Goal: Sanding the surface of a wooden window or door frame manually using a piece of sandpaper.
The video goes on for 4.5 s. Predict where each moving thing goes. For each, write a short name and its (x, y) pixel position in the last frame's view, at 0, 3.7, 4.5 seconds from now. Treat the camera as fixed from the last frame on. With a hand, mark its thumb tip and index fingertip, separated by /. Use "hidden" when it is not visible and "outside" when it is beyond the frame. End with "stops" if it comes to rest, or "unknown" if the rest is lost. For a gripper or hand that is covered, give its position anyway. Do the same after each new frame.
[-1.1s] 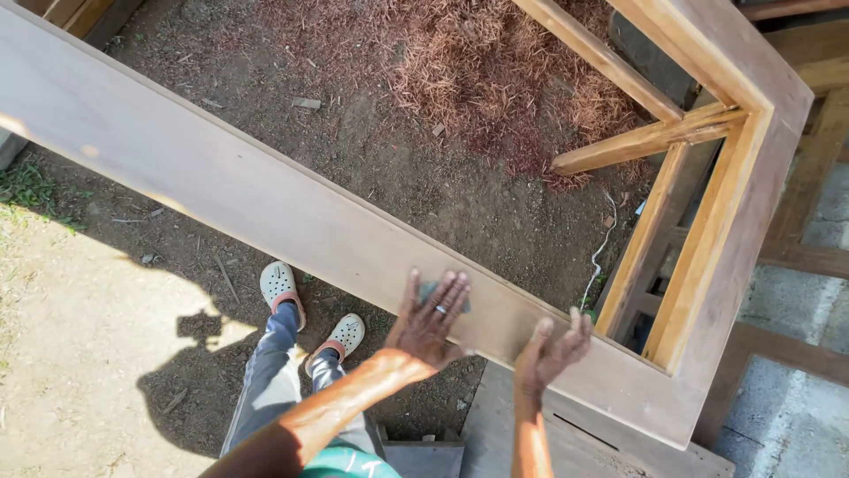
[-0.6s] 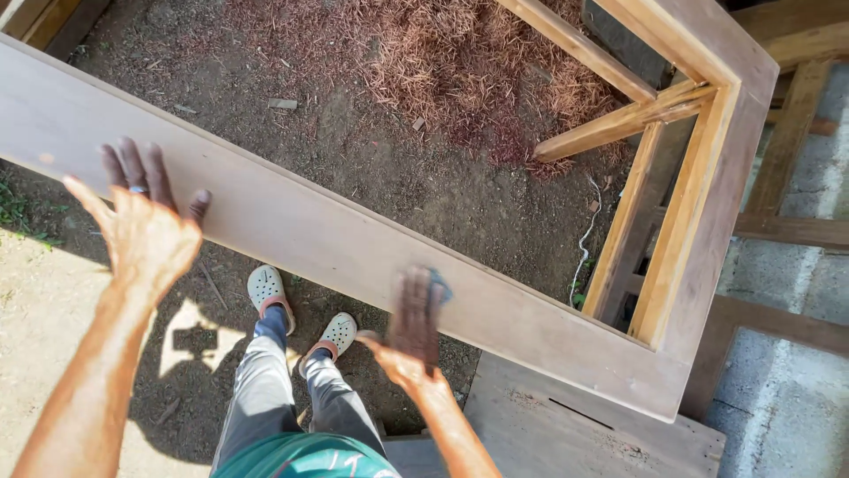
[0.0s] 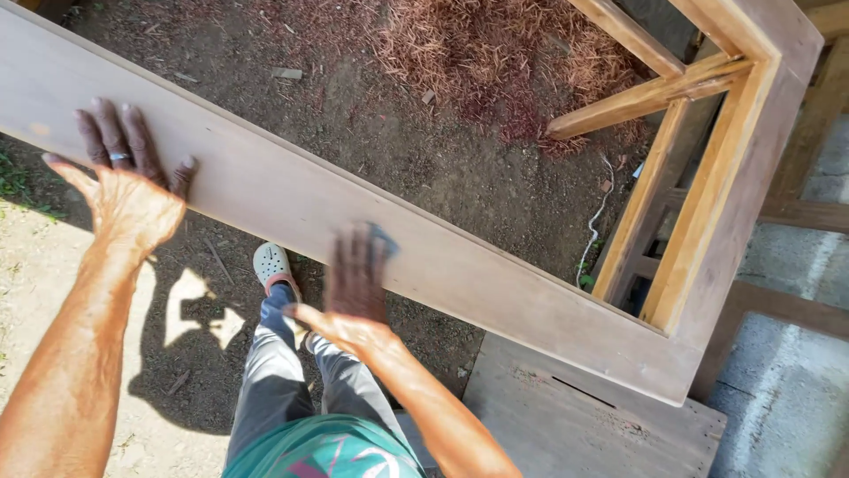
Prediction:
small piece of sandpaper: (374, 243) hidden (332, 173)
left hand: (194, 163)/(128, 105) (196, 159)/(127, 105) (212, 168)/(154, 110)
right hand: (289, 310)/(347, 235) (583, 326)/(618, 324) (273, 245)/(312, 170)

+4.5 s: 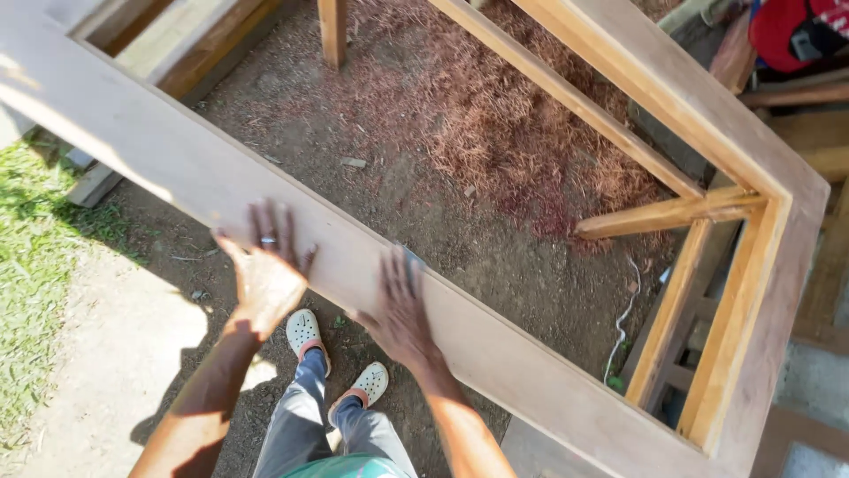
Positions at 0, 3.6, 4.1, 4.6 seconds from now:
small piece of sandpaper: (409, 264) (67, 68) (29, 46) hidden
right hand: (352, 319)/(393, 261) (50, 155)/(48, 75) (21, 133)/(6, 54) (31, 151)/(25, 81)

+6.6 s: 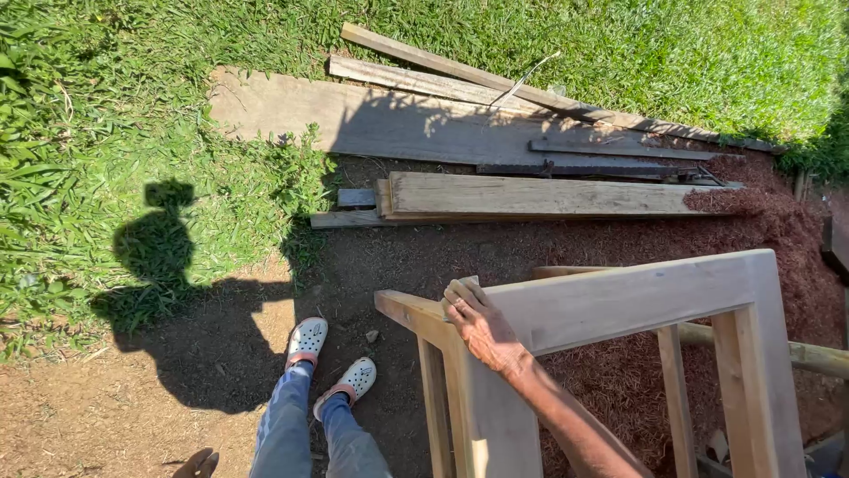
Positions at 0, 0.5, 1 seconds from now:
small piece of sandpaper: (462, 292) (463, 286) (463, 261)
left hand: (222, 442)/(213, 436) (219, 443)/(213, 439) (239, 423)/(234, 420)
right hand: (459, 321)/(447, 299) (468, 299)/(466, 295) (463, 265)/(444, 258)

